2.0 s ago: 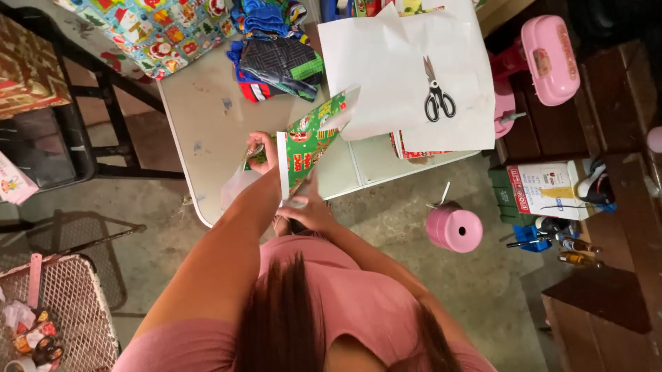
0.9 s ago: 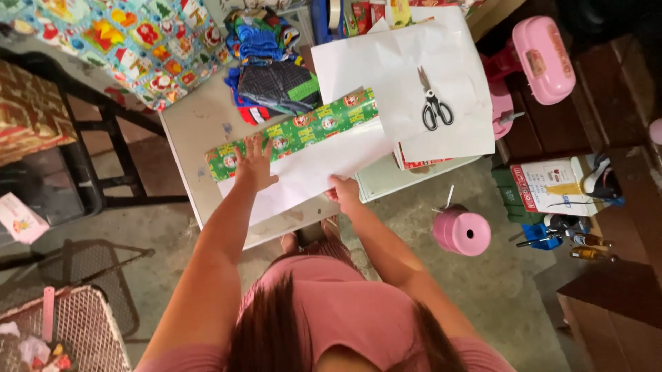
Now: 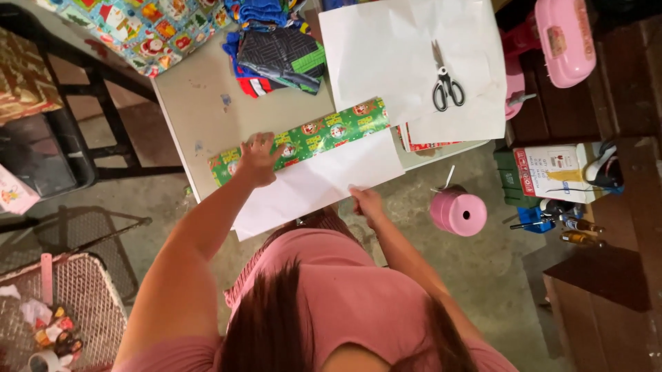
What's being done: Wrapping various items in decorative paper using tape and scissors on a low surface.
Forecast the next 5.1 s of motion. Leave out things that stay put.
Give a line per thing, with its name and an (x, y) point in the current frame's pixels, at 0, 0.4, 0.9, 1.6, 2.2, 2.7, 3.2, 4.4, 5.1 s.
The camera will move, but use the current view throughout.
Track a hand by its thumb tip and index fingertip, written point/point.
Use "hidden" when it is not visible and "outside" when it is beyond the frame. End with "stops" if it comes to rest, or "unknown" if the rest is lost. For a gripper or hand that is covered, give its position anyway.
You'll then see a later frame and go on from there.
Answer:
left hand: (269, 173)/(283, 148) (289, 176)/(288, 150) (243, 235)/(251, 194) (233, 198)/(220, 196) (229, 194)/(220, 200) (224, 196)/(209, 196) (220, 197)/(208, 196) (241, 190)/(246, 178) (247, 197)/(225, 176)
right hand: (349, 189)/(353, 199) (299, 175)/(290, 147) (328, 202)/(324, 166) (368, 170)/(373, 161) (366, 150)/(373, 147) (365, 149)/(374, 146) (364, 149)/(375, 148) (252, 206)/(243, 182) (315, 172)/(324, 145)

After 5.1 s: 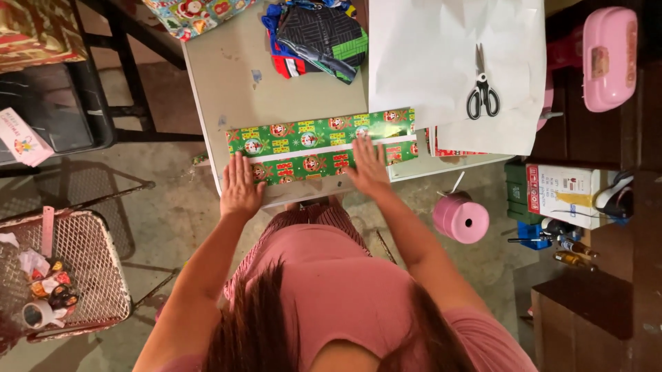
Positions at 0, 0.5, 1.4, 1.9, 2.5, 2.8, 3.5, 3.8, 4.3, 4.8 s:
green Christmas wrapping paper: (323, 147) (327, 150) (332, 157) (335, 157) (328, 149) (331, 147) (346, 153) stops
strip of clear tape: hidden hidden hidden hidden hidden hidden hidden hidden outside (424, 41)
left hand: (267, 182)/(246, 157) (266, 182)/(233, 153) (237, 139)/(228, 133) (245, 162)/(249, 150) (291, 163)/(276, 133) (271, 157)/(252, 134) (321, 100)/(318, 77) (423, 28)/(431, 2) outside/(403, 16) outside/(409, 12)
right hand: (340, 166)/(353, 139) (404, 157)/(420, 138) (336, 193)/(330, 180) (332, 179)/(329, 175) (304, 154)/(312, 128) (369, 134)/(384, 112) outside outside outside (417, 81)/(429, 79)

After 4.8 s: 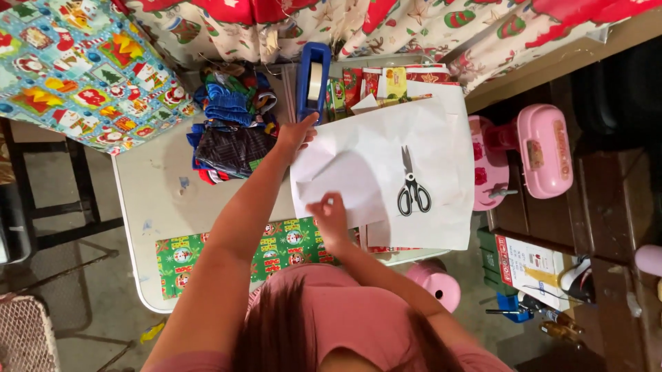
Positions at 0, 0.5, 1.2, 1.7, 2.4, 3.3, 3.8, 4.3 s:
strip of clear tape: (313, 165) (314, 179) (277, 198) (223, 279) (215, 280) stops
left hand: (318, 113)/(314, 129) (323, 121)/(316, 132) (249, 160)/(247, 161) (183, 281)/(182, 281) (174, 285)/(174, 286) (172, 277)/(175, 278) (177, 279)/(177, 281) (179, 285)/(174, 287)
right hand: (307, 203)/(322, 199) (308, 227)/(324, 224) (305, 244)/(305, 237) (262, 279)/(269, 279) (253, 274)/(264, 272) (232, 275)/(243, 276) (249, 272)/(263, 269) (251, 271)/(265, 268)

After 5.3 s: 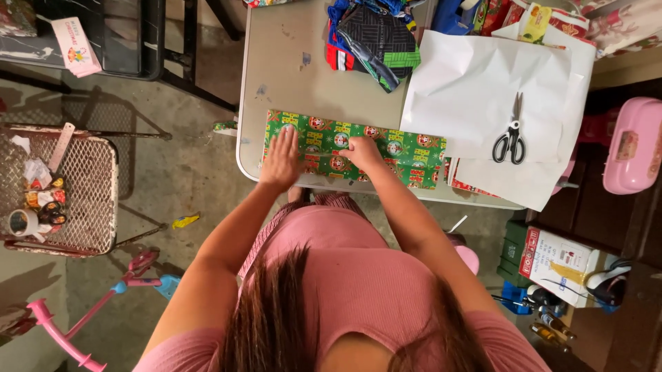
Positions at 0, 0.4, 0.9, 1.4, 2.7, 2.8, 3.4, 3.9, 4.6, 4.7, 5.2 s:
strip of clear tape: hidden hidden hidden hidden (461, 63) (460, 64) (406, 122) (398, 151) stops
left hand: (310, 165)/(297, 131) (332, 185)/(321, 140) (338, 194)/(344, 150) (357, 177)/(370, 150) (484, 32)/(463, 34) (477, 32)/(462, 31) (377, 110)/(374, 116) (374, 150)/(368, 151) (379, 157)/(369, 156) stops
right hand: (339, 154)/(353, 154) (341, 154)/(354, 153) (344, 154)/(364, 153) (388, 157)/(399, 155) (454, 89)/(451, 96) (454, 89)/(449, 97) (434, 130)/(439, 138) (423, 154)/(440, 159) stops

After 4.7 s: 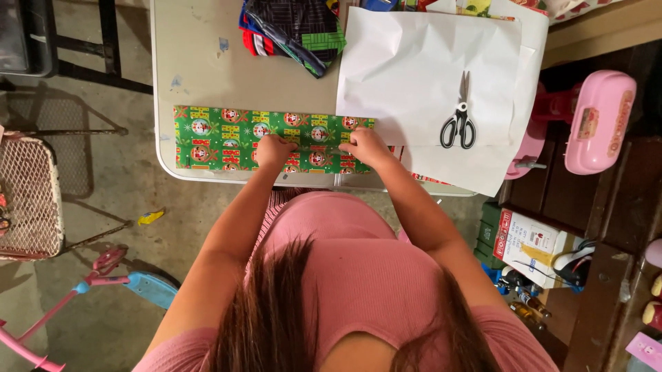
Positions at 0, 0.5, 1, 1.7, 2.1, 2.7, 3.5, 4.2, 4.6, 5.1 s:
green Christmas wrapping paper: (274, 143) (274, 143) (274, 143) (275, 141) (273, 141) (274, 139) (287, 140) (222, 68) (248, 83) (260, 80)
left hand: (298, 149)/(290, 147) (297, 148)/(290, 147) (295, 146)/(277, 140) (306, 162)/(321, 138) (309, 162)/(332, 140) (306, 162)/(315, 137) (199, 119)/(195, 101) (146, 140)/(149, 140) (192, 190)/(197, 154) (205, 176)/(215, 171)
right hand: (339, 147)/(356, 148) (338, 146)/(356, 148) (339, 146)/(356, 148) (341, 145)/(358, 148) (341, 147)/(356, 146) (322, 187)/(323, 147) (297, 177)/(306, 146) (205, 154)/(173, 130) (230, 171)/(205, 153) (234, 196)/(233, 172)

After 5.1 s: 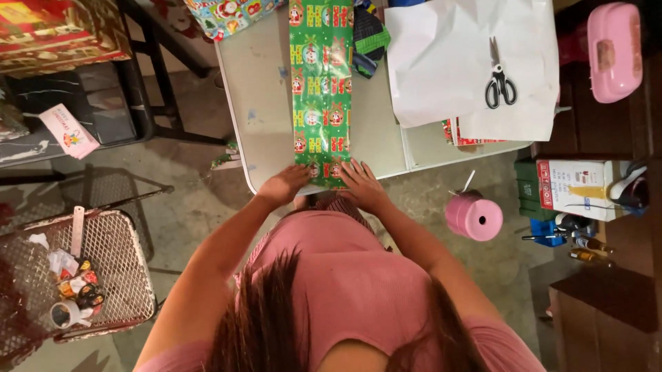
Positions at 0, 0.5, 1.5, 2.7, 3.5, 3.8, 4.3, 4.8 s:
left hand: (309, 182)/(316, 174) (311, 167)/(301, 160) (302, 183)/(315, 170) (317, 174)/(301, 152) (333, 181)/(343, 171) (334, 186)/(344, 167) (318, 189)/(309, 148) (314, 174)/(316, 153)
right hand: (337, 193)/(334, 169) (340, 165)/(352, 167) (342, 179)/(344, 174) (346, 167)/(354, 174) (345, 167)/(355, 170) (336, 177)/(334, 157) (336, 190)/(348, 152) (347, 175)/(352, 152)

